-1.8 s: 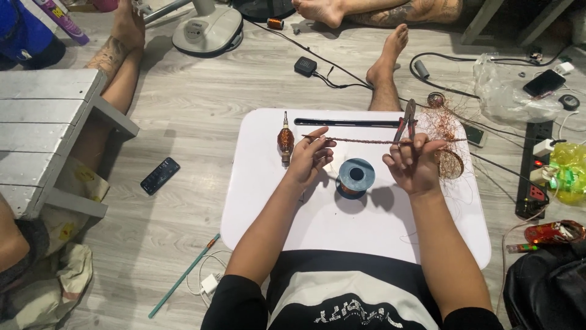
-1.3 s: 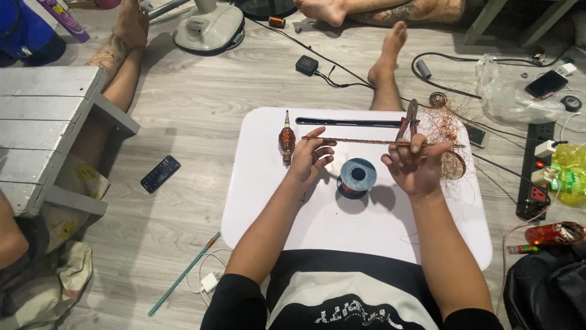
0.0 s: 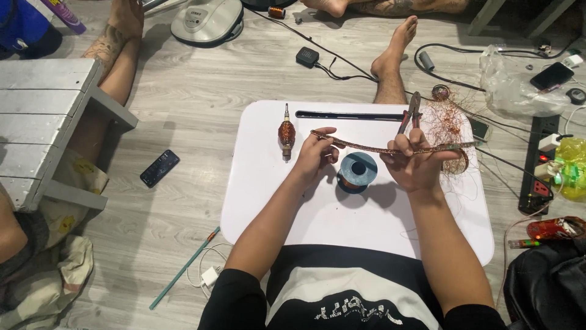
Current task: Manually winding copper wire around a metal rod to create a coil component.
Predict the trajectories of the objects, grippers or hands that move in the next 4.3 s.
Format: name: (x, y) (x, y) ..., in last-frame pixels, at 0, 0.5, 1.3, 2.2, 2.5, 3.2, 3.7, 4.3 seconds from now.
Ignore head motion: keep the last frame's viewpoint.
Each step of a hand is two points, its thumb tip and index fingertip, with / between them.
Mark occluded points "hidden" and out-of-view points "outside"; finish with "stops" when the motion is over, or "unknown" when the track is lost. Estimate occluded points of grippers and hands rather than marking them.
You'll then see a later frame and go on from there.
copper-wire-wrapped metal rod: (394, 150) (389, 150) (391, 144) (395, 137) (402, 141) (409, 142) (408, 139) (404, 122)
right hand: (459, 152)/(417, 144) (448, 167)/(406, 144) (405, 147)/(400, 145) (428, 136)/(400, 120) (432, 140)/(402, 127) (446, 145)/(409, 138) (447, 137)/(413, 137) (427, 128)/(403, 119)

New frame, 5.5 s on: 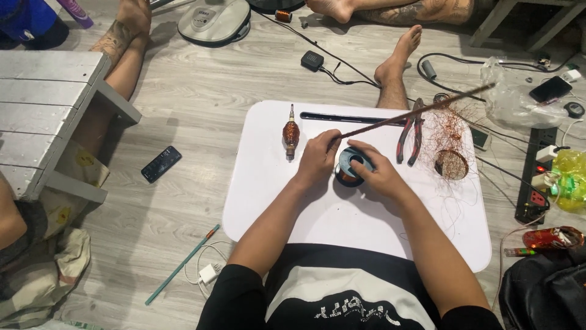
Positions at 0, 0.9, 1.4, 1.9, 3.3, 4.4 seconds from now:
copper-wire-wrapped metal rod: (412, 112) (384, 101) (382, 97) (366, 84) (385, 92) (373, 102)
blue spool of copper wire: (353, 166) (364, 173) (368, 182) (383, 201) stops
left hand: (340, 137)/(344, 138) (331, 133)/(334, 133) (330, 130)/(332, 130) (329, 131)/(330, 130) (338, 137)/(349, 145) (347, 146)/(352, 146)
right hand: (350, 163)/(348, 147) (397, 142)/(358, 148) (399, 136)/(352, 157) (375, 149)/(363, 156) (360, 165)/(347, 158) (363, 160)/(353, 151)

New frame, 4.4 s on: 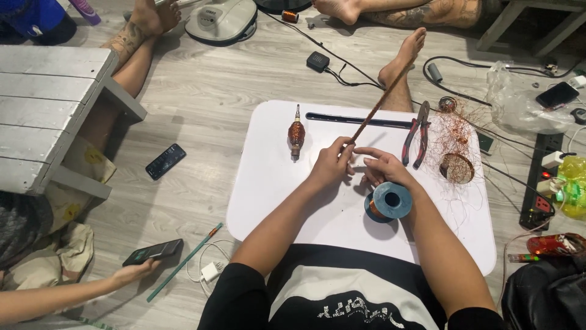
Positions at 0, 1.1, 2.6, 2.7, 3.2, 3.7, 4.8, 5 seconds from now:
copper-wire-wrapped metal rod: (380, 103) (375, 119) (367, 149) (368, 148) (368, 141) (362, 153) (360, 159) (361, 160)
left hand: (353, 146)/(357, 146) (348, 140)/(358, 146) (362, 160)/(363, 154) (358, 157)/(364, 159) (356, 155)/(361, 161) (360, 163)/(356, 162) (360, 167)/(359, 167) (363, 167)/(360, 163)
right hand: (368, 160)/(358, 151) (371, 157)/(367, 148) (371, 156)/(367, 156) (371, 155)/(367, 155) (365, 159)/(364, 162) stops

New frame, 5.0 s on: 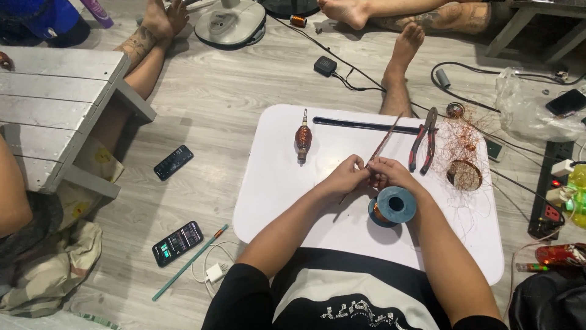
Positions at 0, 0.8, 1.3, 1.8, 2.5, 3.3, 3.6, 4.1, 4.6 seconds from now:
copper-wire-wrapped metal rod: (368, 165) (380, 156) (372, 146) (367, 140) (365, 140) (382, 143) (373, 145) (370, 139) (361, 135)
left hand: (370, 172)/(367, 169) (379, 172)/(376, 169) (364, 155)/(367, 160) (359, 154)/(360, 156) (358, 152)/(358, 151) (364, 160)/(368, 158) (368, 166)/(372, 160) (369, 158)/(372, 151) (354, 151)/(361, 145)
right hand: (372, 164)/(374, 170) (370, 163)/(374, 168) (373, 156)/(372, 165) (377, 153)/(373, 165) (373, 162)/(361, 171) (371, 176)/(364, 180) (371, 175)/(366, 177) (368, 166)/(364, 164) (363, 170)/(360, 167)

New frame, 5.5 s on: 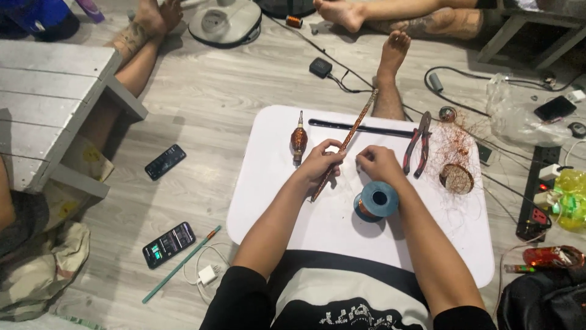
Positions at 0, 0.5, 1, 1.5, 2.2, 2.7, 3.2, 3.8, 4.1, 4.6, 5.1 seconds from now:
copper-wire-wrapped metal rod: (345, 145) (343, 143) (345, 143) (358, 151) (354, 151) (353, 147) (353, 158) (353, 166) (358, 160) (354, 157) (356, 169)
left hand: (345, 153)/(342, 147) (342, 146)/(342, 144) (344, 149)/(344, 144) (359, 161)/(354, 152) (358, 149)/(359, 150) (346, 147)/(357, 149) (352, 154)/(352, 154) (358, 155)/(358, 156) (360, 159)/(359, 158) (350, 146)/(363, 153) (366, 159)/(362, 162)
right hand: (359, 160)/(359, 159) (351, 167)/(351, 156) (350, 172)/(349, 160) (365, 170)/(367, 158) (368, 164)/(370, 162) (375, 162)/(369, 162) (375, 161)/(366, 162) (373, 161)/(363, 162) (372, 161)/(364, 164) (377, 155)/(368, 165) (364, 170)/(363, 161)

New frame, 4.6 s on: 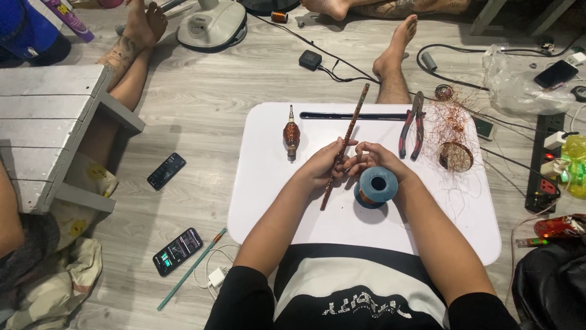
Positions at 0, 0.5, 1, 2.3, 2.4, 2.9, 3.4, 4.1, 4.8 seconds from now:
copper-wire-wrapped metal rod: (345, 147) (348, 159) (345, 159) (344, 156) (344, 155) (347, 158) (348, 151) (349, 158) (343, 166)
left hand: (340, 136)/(354, 143) (356, 147)/(354, 151) (353, 153)/(346, 149) (351, 150)/(356, 139) (346, 144)/(356, 140) (353, 150)/(356, 144) stops
right hand: (368, 143)/(361, 154) (357, 159)/(355, 150) (354, 164)/(353, 154) (354, 158)/(353, 160) (353, 158)/(352, 161) (354, 159)/(351, 159) (351, 160)/(352, 160) (354, 159)/(350, 160) (353, 158)/(359, 163)

